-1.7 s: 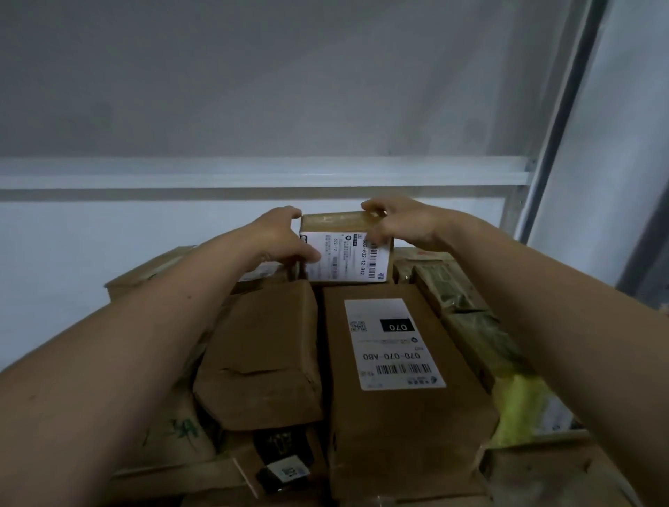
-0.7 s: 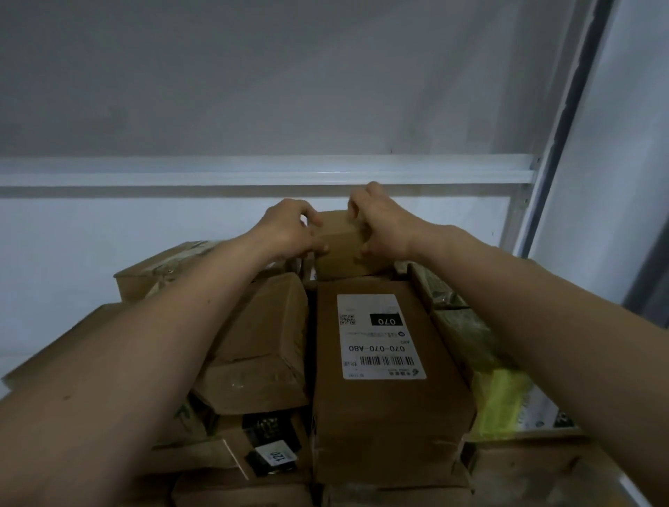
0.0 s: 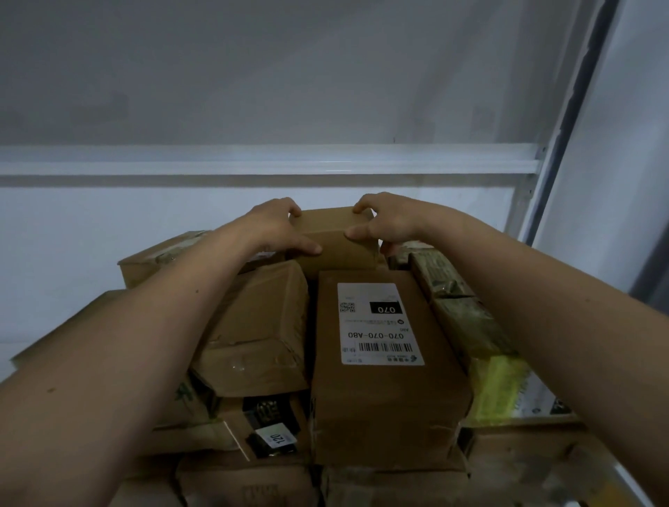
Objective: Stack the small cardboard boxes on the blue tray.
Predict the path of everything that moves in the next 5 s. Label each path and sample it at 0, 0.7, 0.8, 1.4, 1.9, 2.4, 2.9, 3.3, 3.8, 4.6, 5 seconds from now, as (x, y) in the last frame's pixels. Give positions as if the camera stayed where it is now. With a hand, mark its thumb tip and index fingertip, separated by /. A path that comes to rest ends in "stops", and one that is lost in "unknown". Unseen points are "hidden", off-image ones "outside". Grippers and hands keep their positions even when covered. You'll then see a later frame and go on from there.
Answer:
small cardboard box with handwritten label: hidden hidden (78, 343) (78, 343) (78, 343) (78, 343) (26, 357) outside outside (248, 289) (371, 263)
left hand: (323, 245)/(301, 210) (185, 248)/(166, 211) (122, 272)/(108, 230) outside outside (34, 389)/(29, 359) outside/(10, 371) outside outside (149, 370)/(128, 160) (326, 280)/(301, 170)
right hand: (344, 229)/(353, 207) (215, 232)/(210, 199) (148, 245)/(148, 210) outside outside/(4, 400) (56, 375)/(72, 367) outside/(5, 369) outside outside (275, 327)/(443, 205) (441, 291)/(484, 230)

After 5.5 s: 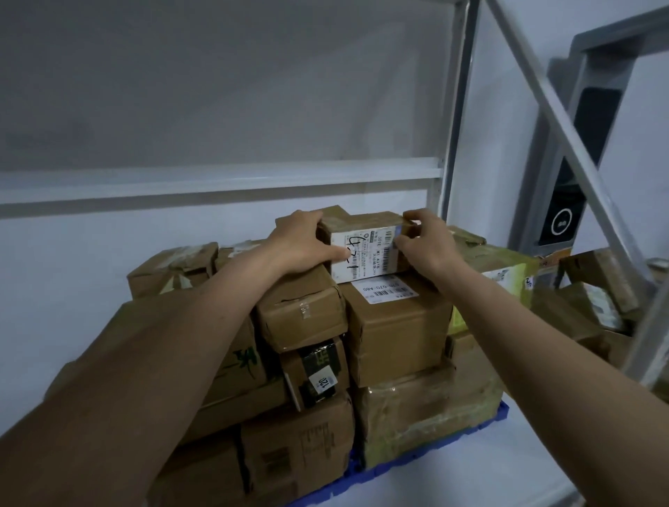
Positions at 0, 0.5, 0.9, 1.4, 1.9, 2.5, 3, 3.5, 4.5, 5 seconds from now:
flat cardboard box with orange tape and 122 label: (86, 386) (86, 386) (86, 386) (86, 386) (86, 386) (86, 386) (86, 386) (81, 385) outside outside
left hand: (353, 255)/(333, 230) (343, 253)/(328, 231) (342, 221)/(314, 190) (156, 283)/(149, 253) outside outside (28, 445)/(15, 416) (67, 426)/(58, 406) outside outside
right hand: (395, 233)/(403, 214) (388, 235)/(394, 211) (385, 220)/(391, 181) (181, 286)/(173, 244) outside outside (70, 423)/(106, 389) (91, 418)/(116, 385) outside outside

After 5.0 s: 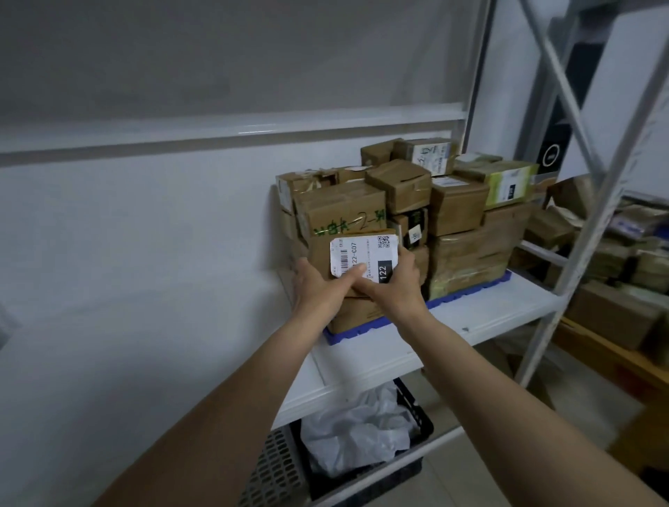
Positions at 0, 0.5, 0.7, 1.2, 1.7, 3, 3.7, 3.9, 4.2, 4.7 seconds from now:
flat cardboard box with orange tape and 122 label: (353, 262) (466, 242) (483, 236) (489, 197) (485, 139) (446, 164) stops
left hand: (361, 261)/(320, 257) (468, 253)/(431, 226) (482, 243)/(450, 221) (497, 168)/(452, 180) (497, 139)/(465, 130) (464, 156)/(437, 139) (331, 247)/(329, 243) (297, 268)/(294, 273) (261, 260)/(254, 265) (282, 204)/(277, 213)
right hand: (346, 279)/(389, 249) (479, 242)/(486, 235) (505, 236)/(500, 229) (510, 202)/(516, 182) (505, 127)/(498, 136) (465, 161)/(464, 146) (392, 270)/(393, 281) (350, 320)/(338, 308) (310, 321)/(287, 306) (315, 307)/(291, 285)

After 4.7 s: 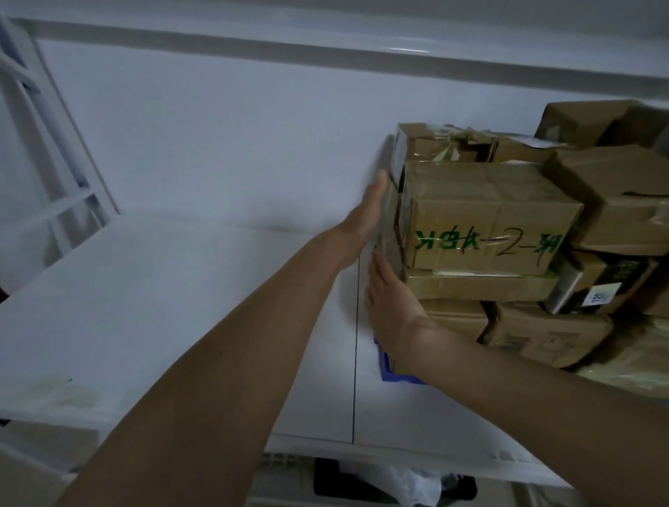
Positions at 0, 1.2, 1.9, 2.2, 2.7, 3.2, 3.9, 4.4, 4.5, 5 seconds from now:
left hand: (384, 173)/(375, 182) (409, 149)/(404, 164) (401, 167)/(400, 173) (399, 177)/(394, 169) (366, 265)/(376, 273) (449, 336)/(496, 264) (569, 361)/(639, 315) (647, 336)/outside (643, 337)/outside outside
right hand: (379, 331)/(360, 285) (391, 318)/(380, 283) (381, 324)/(378, 289) (351, 327)/(340, 300) (401, 384)/(402, 385) (526, 290)/(520, 322) (645, 346)/(655, 363) (666, 320)/outside (658, 322)/outside outside

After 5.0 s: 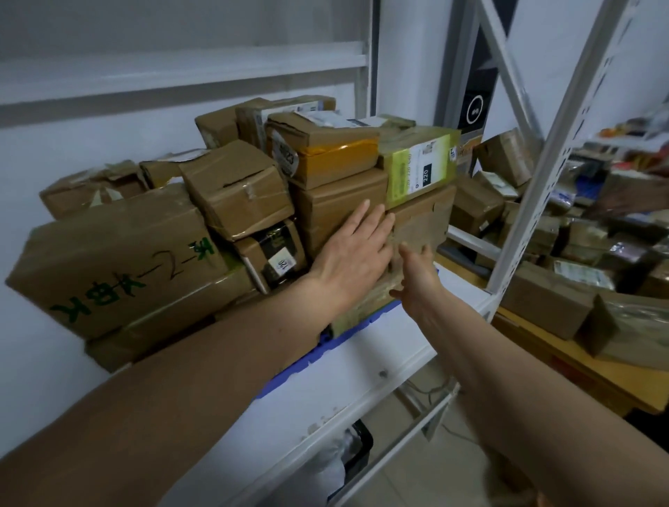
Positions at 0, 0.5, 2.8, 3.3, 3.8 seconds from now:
left hand: (376, 262)/(388, 234) (417, 229)/(420, 205) (405, 128)/(372, 121) (392, 113)/(360, 135) (383, 110)/(353, 136)
right hand: (397, 244)/(420, 241) (411, 218)/(422, 213) unknown

